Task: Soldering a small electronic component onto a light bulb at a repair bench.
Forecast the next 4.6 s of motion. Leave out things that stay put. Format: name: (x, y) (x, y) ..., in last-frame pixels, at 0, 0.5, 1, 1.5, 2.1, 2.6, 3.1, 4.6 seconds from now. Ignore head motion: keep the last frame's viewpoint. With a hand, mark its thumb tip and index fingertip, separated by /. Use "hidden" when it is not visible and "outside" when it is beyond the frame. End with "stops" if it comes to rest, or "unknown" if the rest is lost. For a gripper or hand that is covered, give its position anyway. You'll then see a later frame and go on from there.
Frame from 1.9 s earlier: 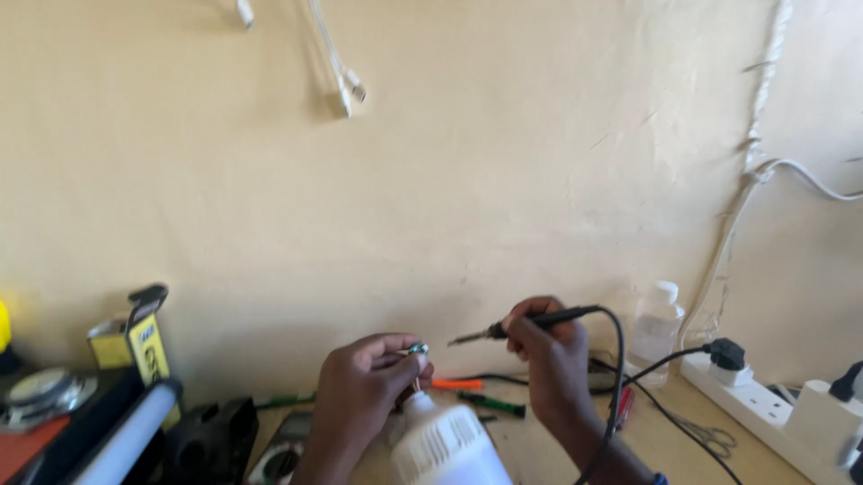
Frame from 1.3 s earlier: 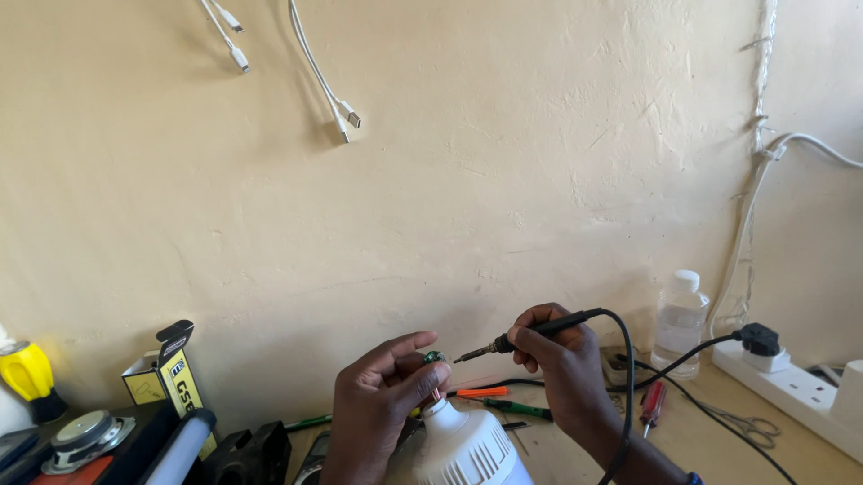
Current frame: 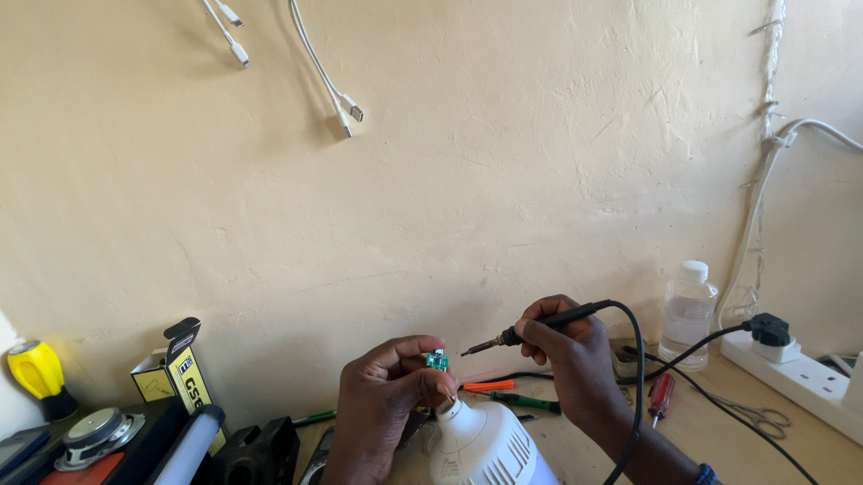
white light bulb with small wired circuit board: (485, 450) (487, 450) (486, 451) (484, 450) (482, 451) (482, 452) (474, 448) (456, 456)

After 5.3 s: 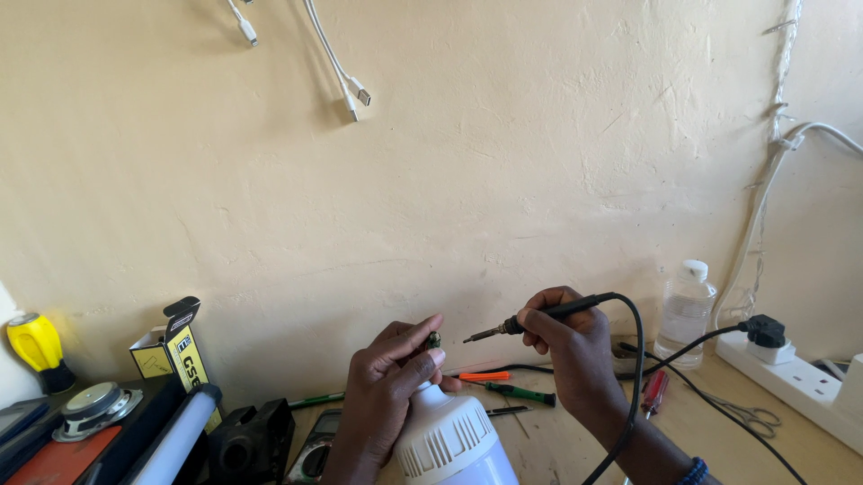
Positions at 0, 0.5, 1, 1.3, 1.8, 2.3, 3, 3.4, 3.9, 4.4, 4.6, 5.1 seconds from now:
black soldering iron: (534, 319) (534, 319) (534, 318) (534, 318) (536, 316) (539, 315) (546, 312) (509, 347) (475, 377) (471, 383) stops
white light bulb with small wired circuit board: (452, 442) (465, 437) (462, 438) (460, 439) (454, 437) (456, 428) (408, 385) (358, 371) (358, 366) (361, 364) (363, 363) (368, 360)
left hand: (437, 352)/(441, 311) (438, 347)/(434, 328) (439, 351)/(438, 330) (440, 351)/(437, 327) (421, 345)/(432, 325) (417, 353)/(417, 341) (337, 317)/(345, 306) (280, 329)/(274, 318) (283, 330)/(282, 317) (297, 323)/(293, 313) (304, 324)/(291, 308) (320, 323)/(307, 299)
right hand: (525, 316)/(524, 315) (525, 315)/(525, 315) (524, 315)/(525, 314) (523, 315)/(525, 315) (524, 314)/(527, 316) (529, 311)/(530, 312) (534, 306)/(539, 307) (494, 340)/(504, 350) (460, 371)/(468, 377) (457, 376)/(463, 381) (455, 380)/(462, 386) (453, 386)/(459, 386)

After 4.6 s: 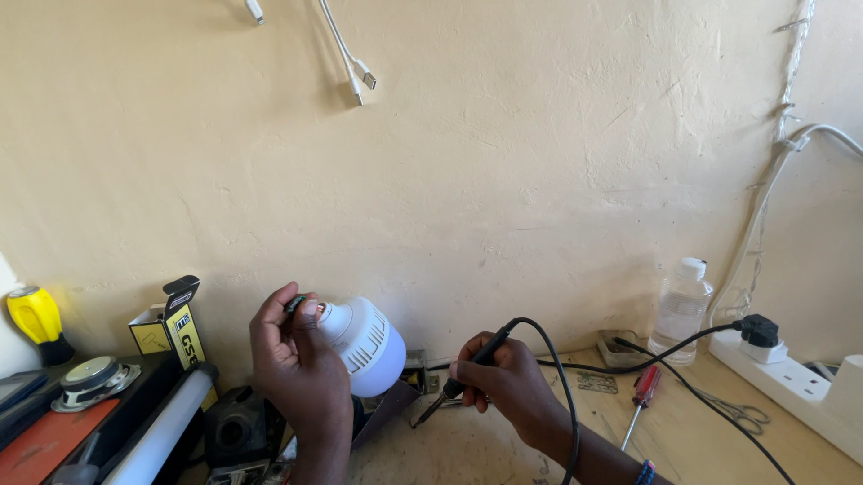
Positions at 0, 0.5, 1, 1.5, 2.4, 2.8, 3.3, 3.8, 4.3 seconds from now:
black soldering iron: (467, 372) (465, 373) (467, 371) (468, 371) (480, 365) (494, 349) (536, 306) (537, 300) (529, 298)
white light bulb with small wired circuit board: (363, 346) (368, 343) (370, 345) (370, 346) (372, 347) (374, 351) (440, 432) (462, 434) (462, 434)
dark sandpaper piece: (387, 411) (387, 411) (387, 411) (387, 411) (387, 411) (387, 411) (391, 385) (395, 361) (399, 338)
left hand: (305, 306)/(293, 290) (320, 306)/(308, 282) (324, 302)/(319, 287) (325, 301)/(314, 282) (322, 302)/(316, 284) (284, 312)/(274, 295) (421, 344)/(422, 332) (416, 334)/(412, 349) (385, 326)/(385, 340)
right hand: (452, 367)/(459, 374) (450, 373)/(456, 374) (454, 364)/(462, 370) (456, 362)/(462, 369) (484, 340)/(492, 352) (497, 328)/(510, 338) (546, 295)/(546, 299) (552, 286)/(556, 295) (538, 285)/(540, 290)

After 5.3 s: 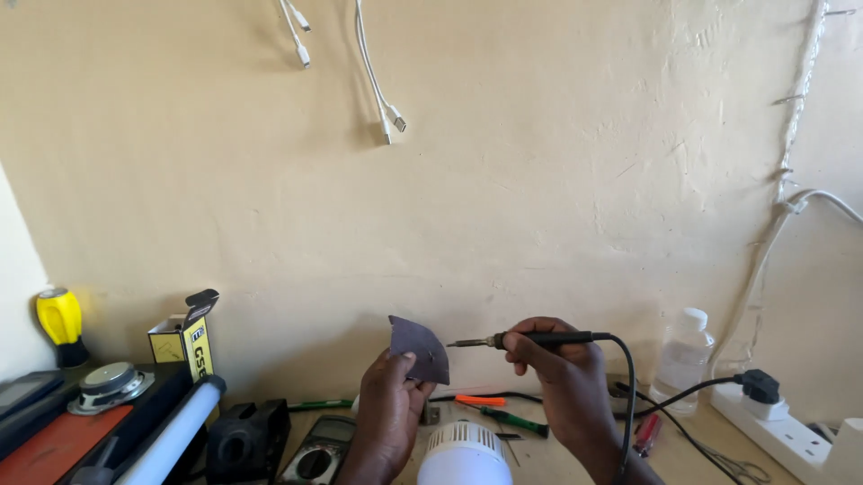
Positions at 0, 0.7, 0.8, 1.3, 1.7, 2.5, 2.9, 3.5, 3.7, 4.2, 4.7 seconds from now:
dark sandpaper piece: (419, 352) (433, 356) (440, 357) (428, 355) (426, 349) (421, 347) (426, 356) (434, 358) (418, 348) (403, 484) outside
left hand: (408, 357)/(421, 341) (422, 363)/(439, 347) (429, 365)/(439, 360) (417, 360)/(427, 339) (426, 369)/(432, 352) (410, 354)/(423, 332) (415, 359)/(399, 343) (427, 364)/(426, 340) (406, 354)/(423, 321) (426, 419)/(411, 458) (384, 441)/(426, 431)

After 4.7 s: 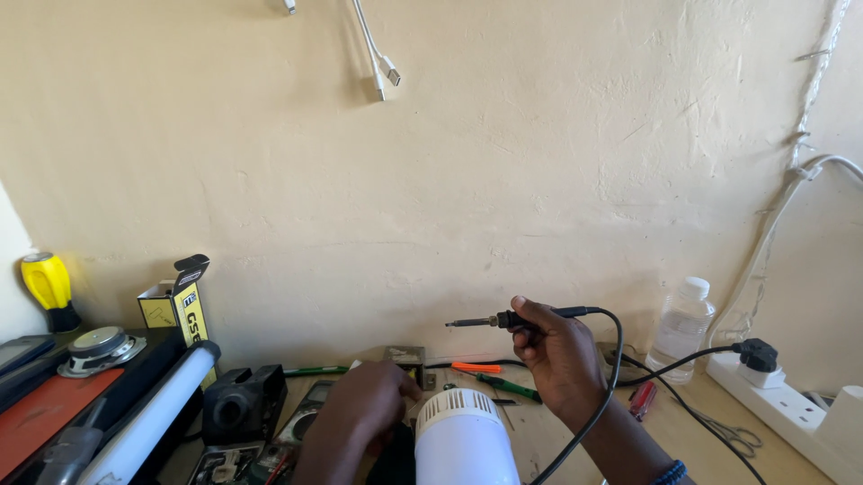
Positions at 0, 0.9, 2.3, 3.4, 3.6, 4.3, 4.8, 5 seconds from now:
left hand: (380, 408)/(423, 399) (401, 404)/(410, 405) (410, 340)/(412, 345) (411, 333)/(415, 338) (410, 334)/(416, 339) (407, 339)/(404, 347) (436, 374)/(443, 376) (462, 378)/(433, 416)

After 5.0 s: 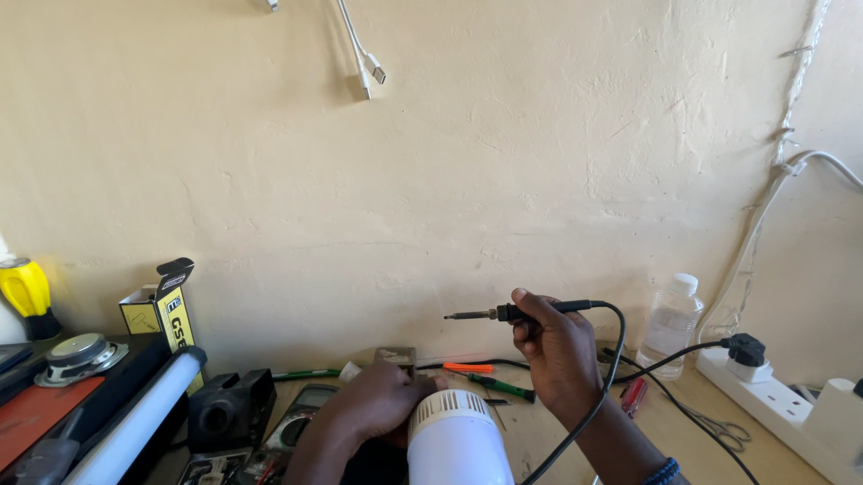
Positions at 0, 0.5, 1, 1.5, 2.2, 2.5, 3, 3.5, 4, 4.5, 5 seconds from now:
white light bulb with small wired circuit board: (457, 441) (466, 439) (442, 426) (439, 426) (440, 427) (441, 426) (444, 421) stops
left hand: (452, 378)/(423, 417) (465, 378)/(427, 407) (426, 345)/(441, 351) (419, 340)/(429, 337) (421, 331)/(426, 318) (422, 331)/(422, 322) (424, 342)/(422, 323) stops

